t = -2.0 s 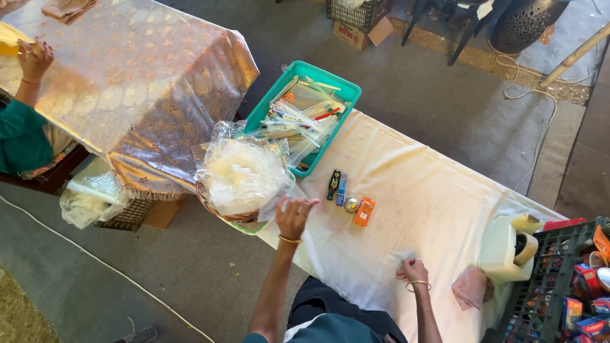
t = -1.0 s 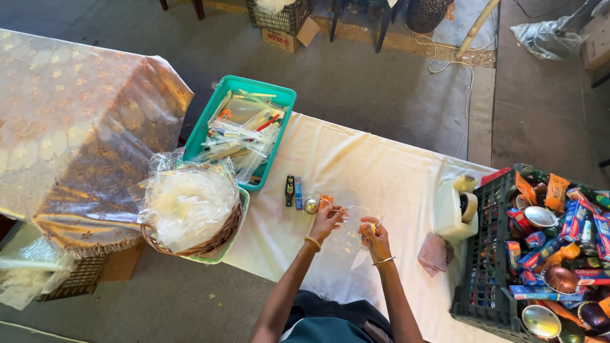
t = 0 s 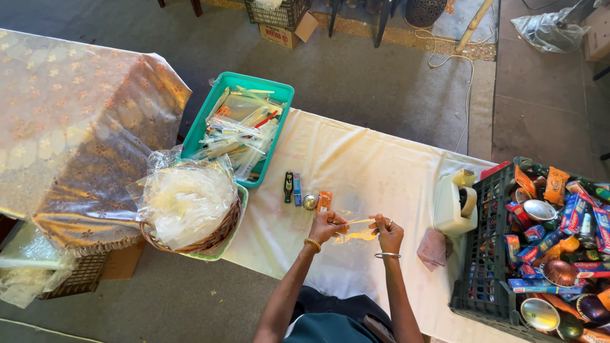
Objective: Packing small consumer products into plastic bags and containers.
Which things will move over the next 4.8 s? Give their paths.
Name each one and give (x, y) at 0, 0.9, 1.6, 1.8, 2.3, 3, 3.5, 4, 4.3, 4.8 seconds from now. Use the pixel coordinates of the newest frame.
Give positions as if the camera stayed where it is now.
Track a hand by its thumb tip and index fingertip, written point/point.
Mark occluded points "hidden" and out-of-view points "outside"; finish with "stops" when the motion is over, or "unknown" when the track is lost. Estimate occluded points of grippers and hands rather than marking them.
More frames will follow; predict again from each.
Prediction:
clear plastic bag: (355, 230) (340, 246) (346, 219) (350, 213) (347, 213) (336, 211) (335, 224) (342, 236) (334, 224) (280, 204)
left hand: (348, 224)/(345, 222) (329, 213)/(332, 211) (333, 219)/(330, 216) (335, 221)/(333, 215) (325, 213)/(329, 211) (316, 208)/(305, 195) (329, 213)/(326, 197) (334, 220)/(335, 215) (327, 218)/(348, 218) (285, 202)/(251, 190)
right hand: (379, 213)/(372, 217) (357, 229)/(352, 233) (371, 223)/(377, 216) (374, 222)/(384, 214) (372, 218)/(378, 219) (361, 226)/(350, 217) (351, 224)/(332, 228) (338, 231)/(339, 211) (331, 236)/(331, 215) (331, 217)/(333, 213)

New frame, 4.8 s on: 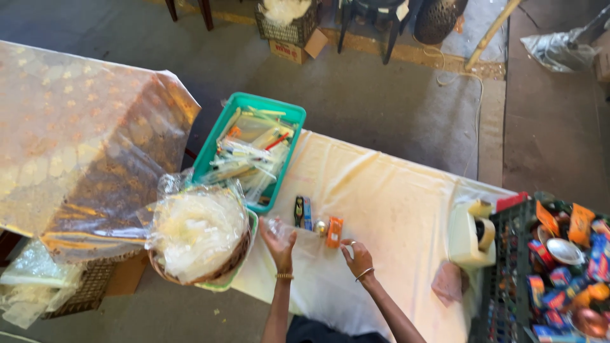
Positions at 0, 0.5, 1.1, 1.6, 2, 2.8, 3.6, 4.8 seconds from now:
clear plastic bag: (291, 234) (277, 230) (329, 231) (317, 245) (312, 245) (334, 248) (339, 259) (344, 260)
blue and red toothpaste box: (308, 214) (312, 210) (373, 240) (367, 251) (371, 247) (348, 242) (349, 253) (344, 249)
small dark green bottle: (298, 211) (302, 207) (359, 243) (359, 257) stops
orange soap packet: (335, 232) (335, 232) (396, 259) (401, 275) stops
small shiny metal cup: (321, 228) (321, 228) (384, 255) (383, 260) stops
left hand: (297, 233)/(261, 218) (291, 230)/(250, 217) (309, 220)/(314, 216) (300, 235)/(310, 232) (294, 235)/(309, 229) (316, 240)/(331, 231) (309, 232)/(315, 227) (338, 248)/(332, 234)
right hand: (341, 246)/(344, 242) (301, 236)/(294, 219) (357, 263)/(358, 244) (373, 262)/(373, 244) (384, 253)/(382, 247) (361, 256)/(372, 249) (369, 264)/(369, 252) (356, 259)/(366, 251)

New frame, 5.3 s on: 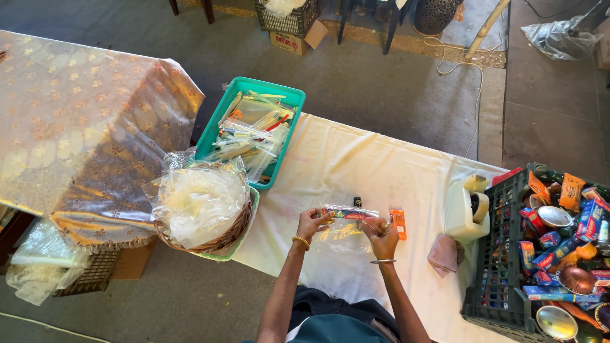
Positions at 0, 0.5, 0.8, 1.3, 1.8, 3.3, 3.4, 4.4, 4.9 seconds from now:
clear plastic bag: (345, 230) (348, 234) (349, 239) (352, 239) (313, 212) (336, 220) (337, 220) (347, 231) (347, 228)
blue and red toothpaste box: (344, 214) (346, 222) (348, 225) (349, 223) (302, 203) (329, 207) (329, 206) (342, 215) (339, 213)
small dark green bottle: (357, 205) (357, 205) (357, 205) (357, 205) (357, 205) (377, 204) (371, 208) (346, 224) (342, 222)
left hand: (332, 213)/(329, 212) (333, 220)/(332, 219) (343, 223)/(338, 219) (340, 221)/(336, 218) (295, 212)/(295, 212) (318, 211)/(318, 211) (318, 210)/(318, 211) (331, 217)/(330, 217) (332, 219)/(329, 217)
right hand: (363, 225)/(368, 220) (359, 225)/(387, 212) (356, 230)/(367, 218) (357, 229)/(368, 220) (370, 220)/(374, 216) (396, 215)/(401, 207) (392, 216)/(396, 208) (373, 221)/(370, 219) (377, 219)/(371, 218)

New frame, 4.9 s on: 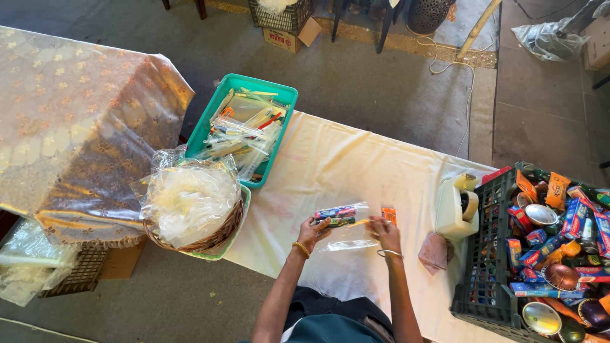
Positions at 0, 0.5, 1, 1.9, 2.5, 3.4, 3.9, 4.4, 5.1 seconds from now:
clear plastic bag: (343, 227) (331, 219) (332, 218) (338, 224) (345, 230) (352, 233) (348, 232) (351, 249) (352, 235)
blue and red toothpaste box: (335, 212) (320, 209) (321, 208) (330, 211) (339, 215) (347, 220) (351, 222) (360, 244) (365, 235)
small dark green bottle: (339, 222) (325, 215) (326, 213) (334, 219) (342, 224) (346, 230) (346, 226) (349, 244) (355, 234)
orange soap packet: (389, 217) (389, 224) (391, 233) (371, 226) (348, 237) (338, 241) (335, 237) (340, 253) (341, 232)
left hand: (328, 219)/(325, 216) (313, 214)/(316, 214) (314, 214)/(317, 213) (325, 221)/(322, 215) (330, 223)/(331, 218) (338, 232)/(336, 221) (330, 229)/(336, 226) (338, 236)/(348, 243) (346, 232)/(347, 229)
right hand: (373, 218)/(367, 217) (378, 238)/(387, 225) (391, 237)/(401, 233) (386, 218)/(384, 214) (367, 229)/(370, 230) (358, 245)/(363, 237) (367, 234)/(381, 207) (355, 254)/(352, 242) (354, 240)/(354, 230)

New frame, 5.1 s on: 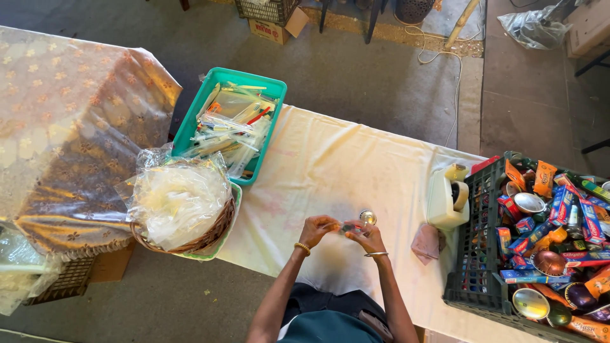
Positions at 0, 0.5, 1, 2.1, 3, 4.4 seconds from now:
clear plastic bag: (343, 230) (342, 226) (340, 227) (338, 227) (336, 226) (342, 182)
blue and red toothpaste box: (356, 229) (353, 226) (350, 228) (348, 228) (348, 231) (350, 187)
small dark green bottle: (346, 228) (343, 225) (341, 228) (340, 226) (339, 227) (344, 184)
orange soap packet: (332, 228) (329, 225) (328, 226) (327, 224) (326, 223) (330, 188)
left hand: (337, 227)/(338, 223) (330, 221)/(334, 218) (324, 219)/(328, 215) (326, 218)/(323, 209) (319, 219)/(319, 217) (309, 231)/(310, 211)
right hand: (345, 235)/(345, 224) (354, 229)/(356, 228) (357, 227)/(352, 218) (357, 232)/(352, 229) (350, 235)/(356, 230) (370, 262)/(369, 246)

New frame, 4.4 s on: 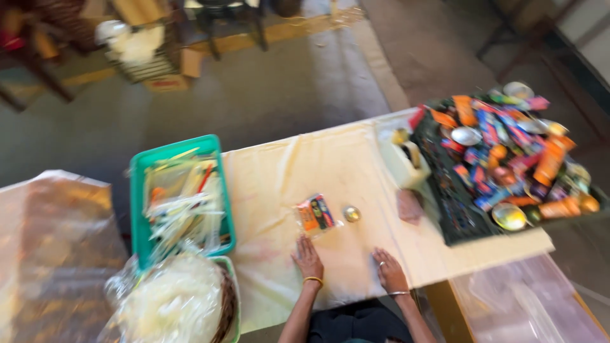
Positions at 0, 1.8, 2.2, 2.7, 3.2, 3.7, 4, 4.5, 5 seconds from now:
clear plastic box with hinged lid: hidden outside (381, 193) (340, 206) (344, 223) (336, 220) (333, 221) (327, 213) (295, 208)
left hand: (312, 255)/(307, 235) (347, 239)/(322, 221) (333, 197)/(356, 197) (326, 220)/(335, 203) (305, 213)/(332, 222) (336, 222)/(317, 208) (306, 225)/(325, 204) (301, 221)/(310, 210) (283, 222)/(291, 219)
right hand: (379, 266)/(373, 252) (495, 306)/(504, 302) (407, 243)/(426, 233) (364, 221)/(362, 210) (369, 226)/(373, 208) (351, 237)/(360, 225) (373, 218)/(376, 217) (373, 210)/(373, 209) (345, 223)/(335, 235)

